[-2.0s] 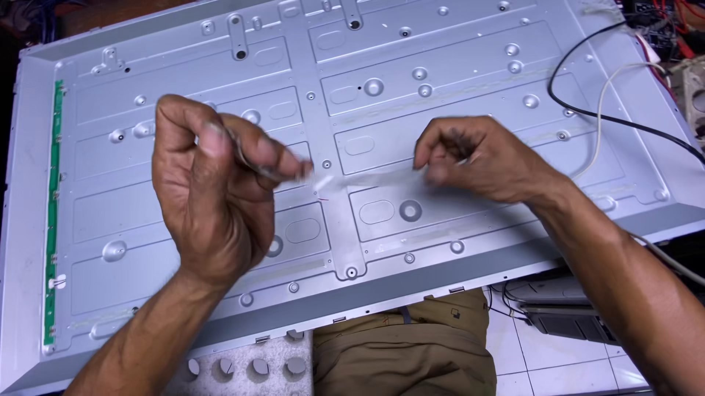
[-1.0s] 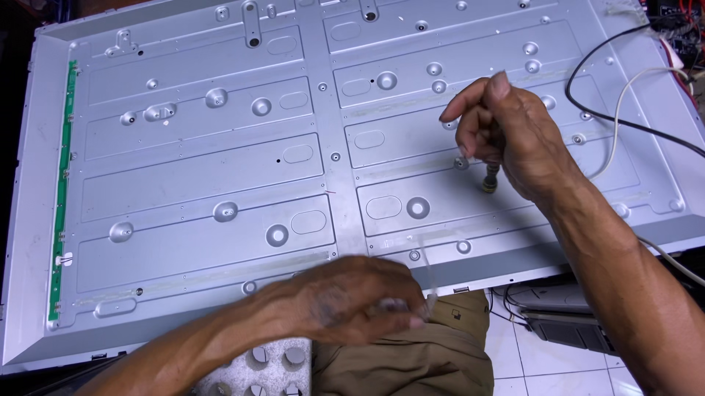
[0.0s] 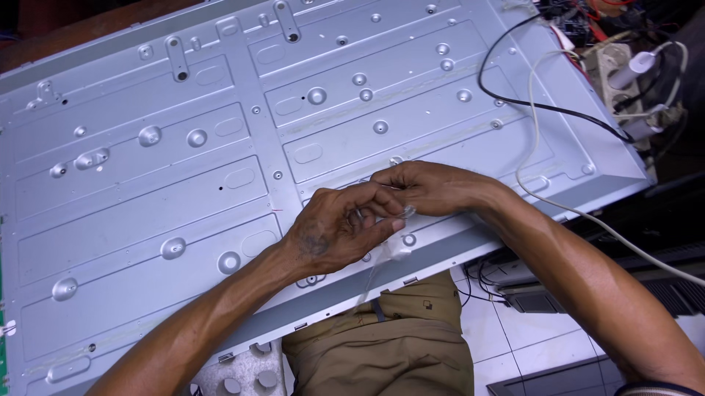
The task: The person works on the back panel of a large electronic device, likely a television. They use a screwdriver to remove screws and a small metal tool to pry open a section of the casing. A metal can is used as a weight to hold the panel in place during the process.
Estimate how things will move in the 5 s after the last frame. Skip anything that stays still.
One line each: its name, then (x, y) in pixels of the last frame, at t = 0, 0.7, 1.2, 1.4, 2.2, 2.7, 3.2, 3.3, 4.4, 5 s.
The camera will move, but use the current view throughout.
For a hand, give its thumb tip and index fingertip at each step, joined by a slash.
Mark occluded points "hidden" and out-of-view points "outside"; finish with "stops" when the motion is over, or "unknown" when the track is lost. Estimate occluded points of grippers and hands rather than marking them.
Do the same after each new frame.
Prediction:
clear adhesive tape strip: (394, 229) (613, 365) (568, 343) hidden hidden hidden hidden hidden hidden hidden
small yellow and black screwdriver: hidden hidden (565, 276) (500, 253) (442, 146) (463, 142) (468, 144) (468, 144) (462, 144) (485, 135)
left hand: (394, 223)/(393, 215) (588, 360)/(615, 360) (567, 340)/(561, 334) (461, 311)/(434, 300) (323, 167)/(297, 131) (337, 145)/(289, 137) (333, 144)/(299, 127) (335, 142)/(301, 127) (338, 142)/(303, 129) (337, 146)/(315, 132)
right hand: (370, 201)/(379, 218) (510, 291)/(517, 316) (489, 268)/(482, 279) (445, 243)/(464, 263) (357, 155)/(350, 140) (370, 156)/(356, 145) (369, 158)/(364, 148) (370, 157)/(362, 148) (371, 156)/(360, 145) (392, 150)/(376, 143)

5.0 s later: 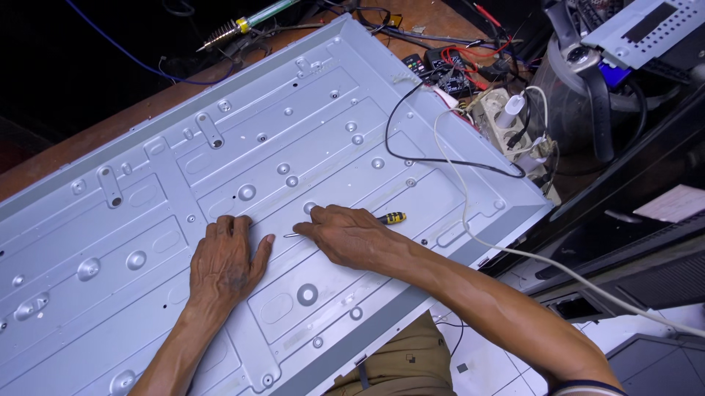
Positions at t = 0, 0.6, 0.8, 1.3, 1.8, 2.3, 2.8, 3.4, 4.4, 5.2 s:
small yellow and black screwdriver: (372, 222) (427, 169) stops
large yellow and black flathead screwdriver: hidden hidden hidden hidden hidden hidden hidden hidden (466, 45) (371, 152)
left hand: (269, 238)/(248, 228) (378, 210)/(371, 176) (420, 192)/(414, 164) (420, 183)/(414, 176) (423, 183)/(419, 169) (419, 189)/(419, 172) (418, 189)/(418, 173) (420, 192)/(419, 173) (416, 197)/(415, 178) (336, 240)/(343, 237)
right hand: (314, 235)/(301, 229) (399, 133)/(422, 106) (409, 112)/(451, 94) (424, 89)/(460, 122) (421, 84)/(457, 107) (422, 118)/(457, 112) (418, 119)/(459, 123) (413, 112)/(461, 119) (457, 71)/(489, 25) (376, 147)/(388, 120)

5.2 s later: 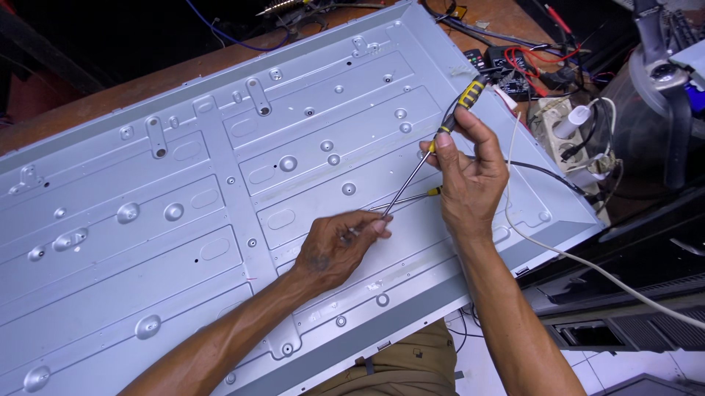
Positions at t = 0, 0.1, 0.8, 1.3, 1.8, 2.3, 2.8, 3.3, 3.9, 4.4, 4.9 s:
large yellow and black flathead screwdriver: (436, 141) (439, 148) (394, 178) (476, 164) (566, 100) (521, 135) (336, 274) (375, 304) (391, 275) (434, 260) (475, 245)
left hand: (383, 224)/(389, 223) (382, 236)/(391, 238) (362, 212)/(376, 220) (447, 151)/(452, 185) (519, 117)/(506, 125) (456, 192)/(461, 182) (313, 251)/(312, 253) (309, 264)/(295, 259) (329, 256)/(322, 218) (331, 254)/(320, 210) (348, 260)/(351, 240)
right hand: (443, 137)/(459, 111) (446, 142)/(461, 118) (392, 193)/(397, 161) (452, 163)/(453, 148) (563, 93)/(569, 81) (507, 122)/(488, 121) (323, 279)/(308, 249) (316, 290)/(320, 253) (344, 242)/(322, 214) (349, 230)/(325, 207) (414, 252)/(396, 247)

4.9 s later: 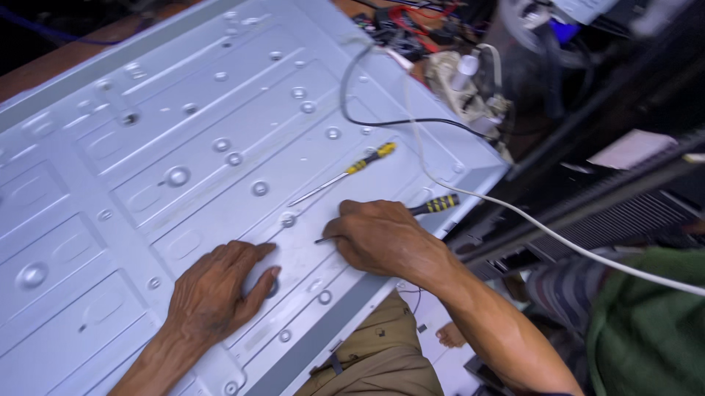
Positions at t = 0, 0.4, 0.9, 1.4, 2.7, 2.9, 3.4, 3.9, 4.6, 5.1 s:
large yellow and black flathead screwdriver: (402, 212) (478, 214) (514, 224) (482, 225) (483, 168) (460, 183) (438, 193) (454, 212) (416, 245) (414, 263)
left hand: (273, 269)/(272, 245) (390, 229)/(387, 215) (429, 206)/(426, 197) (420, 202)/(420, 194) (384, 221)/(388, 212) (384, 222)/(386, 209) (378, 224)/(377, 204) (373, 225)/(379, 201) (296, 256)/(297, 236) (320, 266)/(321, 245)
right hand: (344, 238)/(325, 238) (408, 218)/(384, 208) (453, 200)/(432, 184) (438, 206)/(427, 187) (418, 188)/(404, 193) (412, 195)/(403, 201) (405, 214)/(400, 215) (410, 214)/(401, 210) (356, 219)/(344, 211) (360, 234)/(344, 226)

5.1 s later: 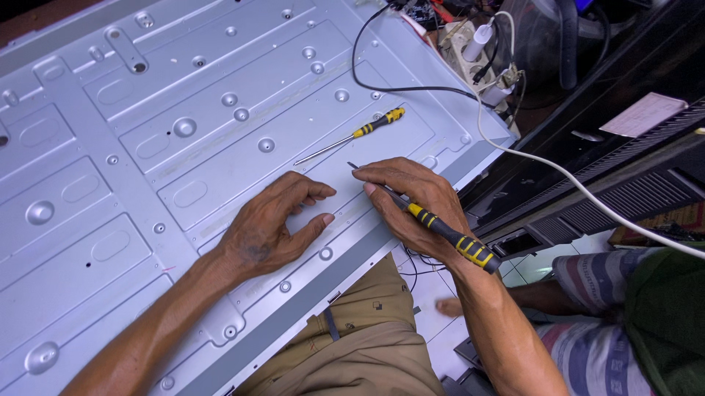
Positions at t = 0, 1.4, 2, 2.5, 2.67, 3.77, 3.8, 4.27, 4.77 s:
large yellow and black flathead screwdriver: (421, 215) outside outside outside outside (429, 198) (436, 191) (418, 172) (330, 191)
metal can with blue cap: hidden hidden hidden (291, 201) (291, 201) (371, 164) (376, 157) (302, 170) (184, 208)
left hand: (327, 216)/(329, 196) outside outside outside outside (385, 219)/(337, 124) (397, 219)/(342, 117) (329, 209)/(262, 122) (217, 235)/(125, 179)
right hand: (369, 183)/(354, 175) outside outside outside outside (377, 151)/(356, 122) (387, 141)/(366, 112) (370, 133)/(363, 98) (383, 317)/(360, 307)

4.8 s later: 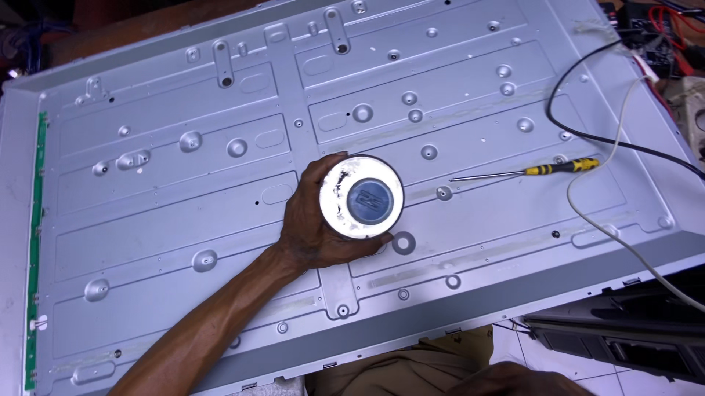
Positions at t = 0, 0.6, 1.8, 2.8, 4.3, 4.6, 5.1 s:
large yellow and black flathead screwdriver: (533, 249) (417, 227) (453, 240) (468, 234) (478, 264) (440, 252) (428, 257)
metal can with blue cap: (360, 198) (355, 201) (361, 197) (373, 201) (377, 224) (350, 176) (336, 168)
left hand: (382, 235)/(335, 160) (377, 227)/(322, 161) (375, 223)/(345, 182) (384, 239)/(370, 166) (371, 268)/(423, 213) (368, 225)/(345, 145) (356, 211)/(323, 132)
right hand: outside/(524, 384) (362, 250)/(367, 146) (394, 254)/(379, 169) (400, 237)/(400, 160) (441, 269)/(436, 230) (415, 273)/(416, 224) (402, 282)/(414, 232)

